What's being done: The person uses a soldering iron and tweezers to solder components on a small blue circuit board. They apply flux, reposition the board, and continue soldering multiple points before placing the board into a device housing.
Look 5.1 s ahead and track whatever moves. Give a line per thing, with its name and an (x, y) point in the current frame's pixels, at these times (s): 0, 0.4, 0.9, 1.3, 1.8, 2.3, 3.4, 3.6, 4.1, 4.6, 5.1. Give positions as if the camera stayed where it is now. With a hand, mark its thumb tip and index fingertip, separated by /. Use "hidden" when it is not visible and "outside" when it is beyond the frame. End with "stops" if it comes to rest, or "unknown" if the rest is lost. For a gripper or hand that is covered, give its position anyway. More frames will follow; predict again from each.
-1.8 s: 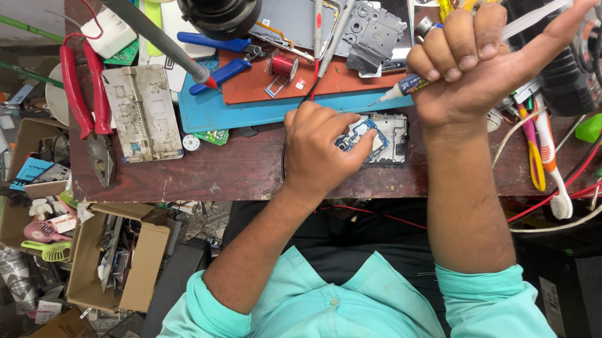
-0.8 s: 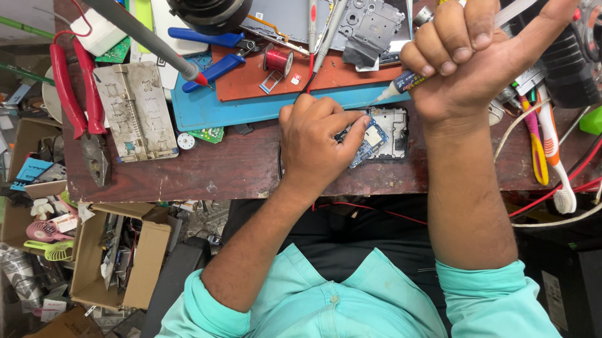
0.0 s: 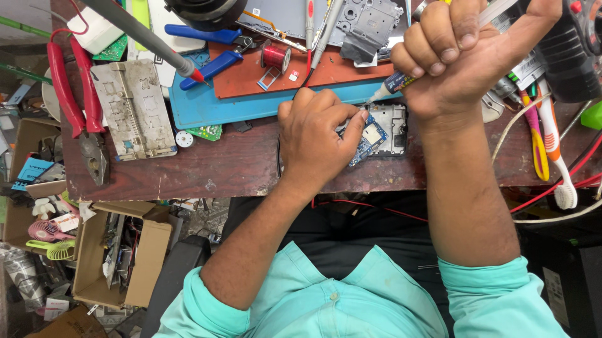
flux syringe with blue label: (400, 81) (400, 81) (401, 81) (401, 81) (410, 71) (518, 50) (446, 71) stops
dark gray soldering iron: hidden hidden hidden hidden hidden hidden hidden outside (489, 125) (489, 116) (494, 114)
right hand: (560, 11)/(468, 50) (559, 15)/(469, 53) (561, 18)/(469, 52) (562, 18)/(469, 52) (578, 16)/(480, 39) (507, 33)/outside unknown

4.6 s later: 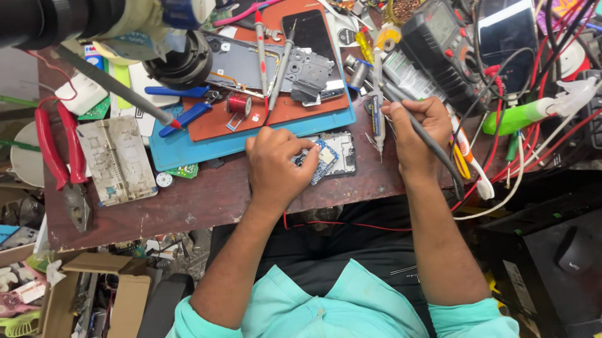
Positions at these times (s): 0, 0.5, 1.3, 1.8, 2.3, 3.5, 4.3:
dark gray soldering iron: (421, 133) (424, 131) (424, 132) (392, 166) (401, 163) (402, 162) (407, 162)
right hand: (395, 105)/(405, 104) (399, 105)/(407, 104) (407, 107)/(418, 103) (365, 153)/(371, 142) (370, 150)/(373, 153) (369, 149)/(374, 152) (374, 146)/(378, 150)

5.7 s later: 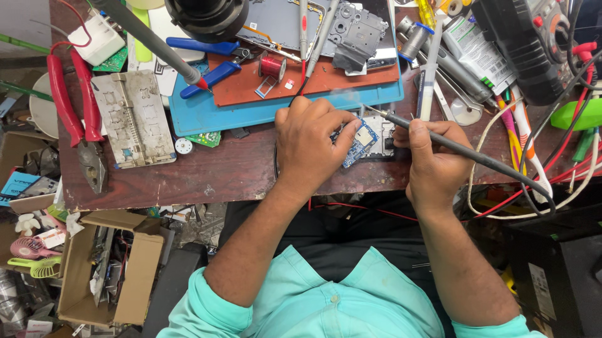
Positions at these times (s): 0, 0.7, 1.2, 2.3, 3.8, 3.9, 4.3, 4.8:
right hand: (418, 123)/(420, 130) (429, 121)/(429, 127) (431, 120)/(432, 126) (422, 123)/(423, 130) (418, 123)/(422, 131) stops

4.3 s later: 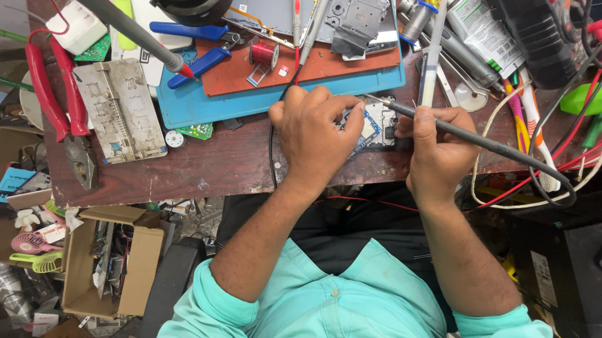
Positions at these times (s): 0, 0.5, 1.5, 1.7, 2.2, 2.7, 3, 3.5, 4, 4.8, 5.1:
dark gray soldering iron: (457, 132) (455, 132) (456, 135) (457, 136) (461, 135) (441, 141) (437, 154) (438, 153) (456, 142) (526, 126) (524, 132)
left hand: (361, 107)/(356, 108) (361, 107)/(356, 108) (360, 109)/(355, 110) (360, 109)/(355, 110) (361, 111)/(355, 110) (358, 108)/(354, 109) (358, 109)/(353, 110) (360, 109)/(355, 108) (362, 111)/(354, 110) (308, 90)/(312, 97) (233, 160)/(220, 151)
right hand: (423, 110)/(426, 119) (419, 112)/(423, 121) (416, 114)/(420, 121) (416, 114)/(419, 120) (445, 114)/(447, 113) (408, 119)/(420, 111) (403, 124)/(408, 124) (403, 125)/(408, 123) (440, 115)/(448, 114) (531, 116)/(522, 97) (529, 147)/(531, 108)

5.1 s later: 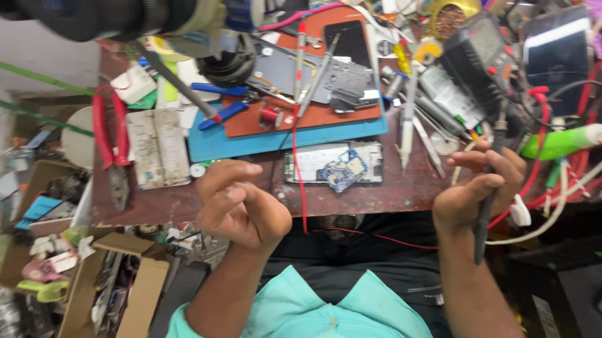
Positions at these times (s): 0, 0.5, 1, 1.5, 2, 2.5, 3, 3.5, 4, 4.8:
dark gray soldering iron: (491, 174) (521, 176) (500, 176) (477, 176) (483, 163) (478, 168) (477, 173) (412, 191) (414, 196) (413, 200)
small flat black piece: (246, 160) (246, 160) (246, 160) (246, 160) (246, 160) (251, 157) (271, 181) (332, 214) (343, 226) hidden
left hand: (247, 186)/(238, 178) (187, 206)/(184, 184) (176, 189)/(182, 163) (180, 185)/(191, 158) (357, 245)/(359, 244) (263, 157)/(242, 161) (276, 186)/(269, 178) (334, 221)/(328, 209) (347, 229)/(341, 216) (358, 244)/(355, 230)
right hand: (495, 186)/(496, 155) (533, 184)/(495, 158) outside (490, 189)/(474, 162) (488, 170)/(476, 149) (484, 168)/(473, 149) (487, 174)/(473, 153) (359, 218)/(398, 209) (363, 223)/(403, 212) (366, 236)/(405, 209)

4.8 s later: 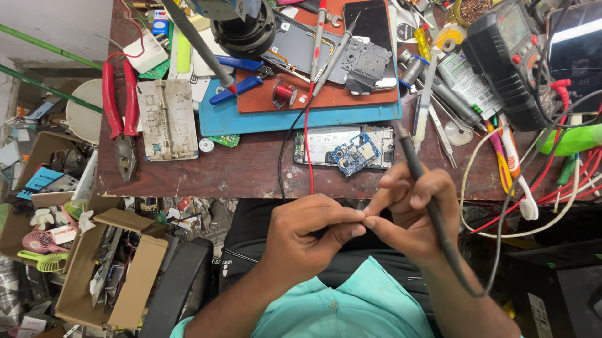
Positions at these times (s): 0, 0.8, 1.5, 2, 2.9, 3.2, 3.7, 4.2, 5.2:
dark gray soldering iron: (423, 188) (429, 188) (452, 174) (434, 185) (420, 216) (414, 217) stops
left hand: (365, 228)/(363, 214) (361, 224)/(357, 202) (353, 158)/(350, 149) (353, 153)/(355, 144) (356, 151)/(359, 127) stops
right hand: (372, 222)/(415, 197) (379, 216)/(421, 194) (453, 167)/(443, 136) (424, 171)/(415, 156) (388, 187)/(400, 186) (380, 185)/(394, 185) stops

